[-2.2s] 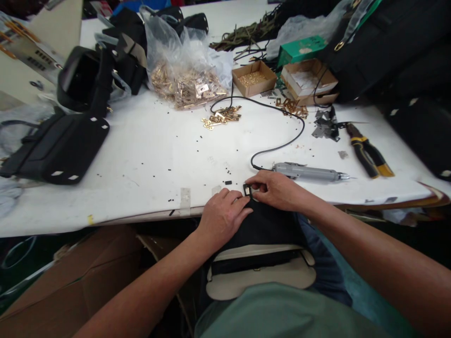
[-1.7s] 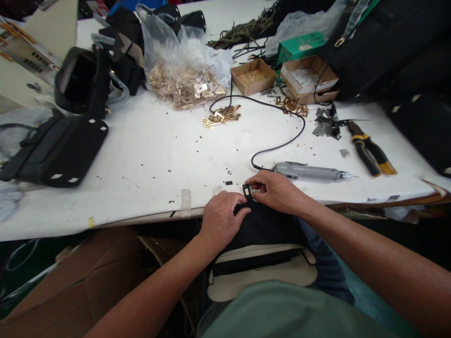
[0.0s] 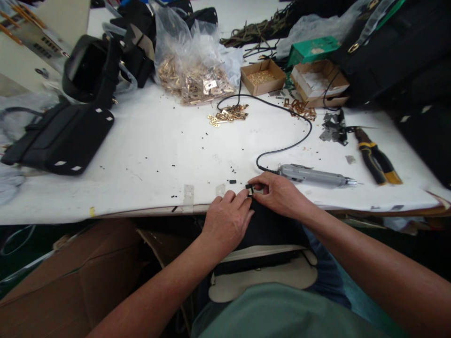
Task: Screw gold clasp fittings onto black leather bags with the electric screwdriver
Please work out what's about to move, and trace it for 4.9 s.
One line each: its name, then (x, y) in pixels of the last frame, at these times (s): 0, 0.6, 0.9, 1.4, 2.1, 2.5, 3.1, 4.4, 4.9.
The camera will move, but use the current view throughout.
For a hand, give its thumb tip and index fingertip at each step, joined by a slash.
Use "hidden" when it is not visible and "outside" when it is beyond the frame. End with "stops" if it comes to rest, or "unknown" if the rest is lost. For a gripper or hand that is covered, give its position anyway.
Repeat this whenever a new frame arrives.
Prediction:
black leather bag with cream flap: (263, 248) (264, 249) (265, 249) (263, 249) (263, 248) (261, 235) (267, 229) (255, 197) (255, 206)
left hand: (250, 211)/(251, 200) (251, 213)/(251, 201) (252, 213)/(251, 203) (251, 212)/(252, 201) (250, 213)/(252, 201) (246, 213)/(253, 201) (244, 204)/(253, 203) (249, 208)/(244, 203) (250, 209)/(247, 204)
right hand: (257, 193)/(249, 185) (256, 194)/(249, 181) (256, 194)/(248, 179) (254, 184)/(250, 178) (253, 185)/(250, 178) (255, 194)/(246, 182) (266, 172)/(260, 161) unknown

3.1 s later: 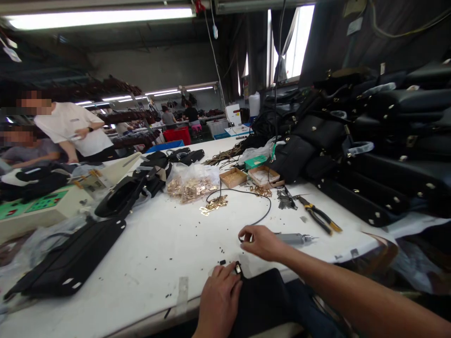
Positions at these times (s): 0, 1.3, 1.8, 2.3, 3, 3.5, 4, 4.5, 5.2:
black leather bag with cream flap: (261, 308) (250, 277) (249, 287) (249, 287) (257, 332) outside outside outside (252, 332)
gold rectangular clasp frame: hidden hidden hidden hidden (254, 231) (244, 264) (239, 272) (239, 270) (238, 268)
left hand: (236, 282)/(243, 280) (248, 295)/(242, 289) (246, 292)/(242, 286) (246, 293)/(242, 287) (239, 282)/(243, 280) (242, 283)/(243, 281) (242, 284)/(239, 273) (241, 280)/(243, 277) (240, 281)/(242, 277)

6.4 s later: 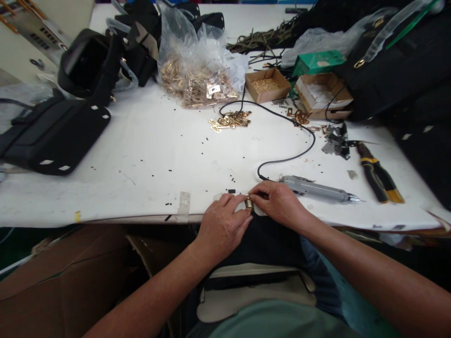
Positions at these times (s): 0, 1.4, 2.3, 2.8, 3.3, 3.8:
black leather bag with cream flap: (256, 265) (267, 251) (273, 248) (264, 256) (253, 271) (251, 271)
gray electric screwdriver: (317, 190) (374, 142) (381, 112) (398, 113) (291, 164) (267, 165)
right hand: (252, 197)/(247, 198) (356, 150)/(339, 150) (345, 110)/(343, 121) (353, 107)/(349, 120) (258, 157)/(263, 161) (241, 166)/(247, 169)

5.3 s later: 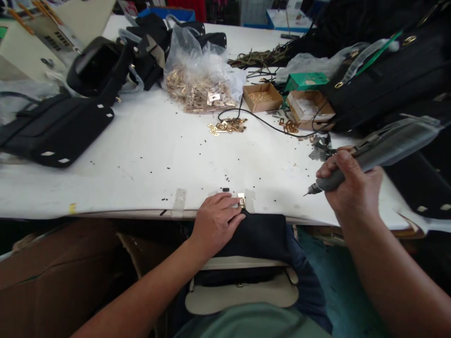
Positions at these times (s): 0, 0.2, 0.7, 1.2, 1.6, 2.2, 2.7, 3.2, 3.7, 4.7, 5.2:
black leather bag with cream flap: (245, 260) (250, 250) (256, 239) (256, 237) (256, 239) (242, 260) stops
gray electric screwdriver: (377, 155) (393, 139) (348, 126) (329, 122) (327, 125) (286, 159) (277, 167) (277, 167) (277, 167) (273, 167) (251, 176)
right hand: (336, 153)/(339, 155) (356, 135)/(355, 141) (325, 121)/(323, 132) (308, 116)/(306, 126) (305, 119)/(304, 130) (267, 152)/(270, 164) (256, 161)/(261, 172) (256, 161)/(262, 173) (256, 162)/(261, 173) (248, 166)/(253, 172) (224, 191)/(231, 197)

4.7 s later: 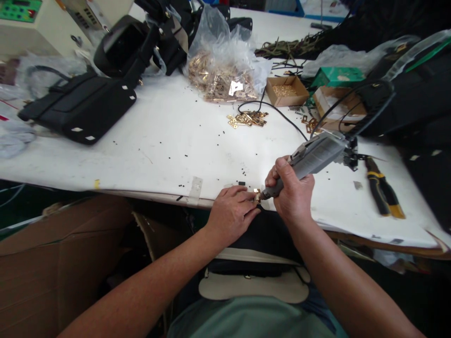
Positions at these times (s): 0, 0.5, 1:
gray electric screwdriver: (307, 163) (279, 169) (280, 163)
right hand: (278, 159)/(280, 166) (249, 182)/(255, 189) (253, 172)/(255, 175)

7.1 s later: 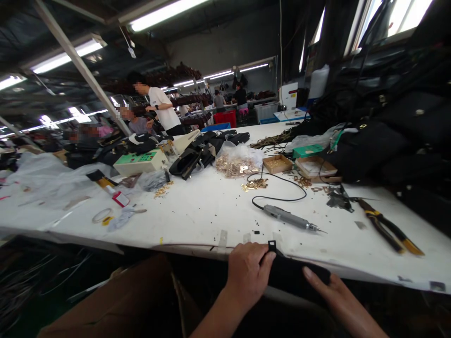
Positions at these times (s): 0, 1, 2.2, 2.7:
black leather bag with cream flap: (292, 277) (283, 249) (295, 284) (304, 325)
gold clasp backing plate: hidden (256, 183) (288, 244) (291, 259)
left hand: (271, 254)/(270, 259) (266, 241)/(265, 246) (284, 271)/(284, 280) (283, 261)/(284, 259)
right hand: (305, 264)/(295, 263) (257, 184)/(258, 185) (289, 239)/(285, 232) (293, 257)/(291, 257)

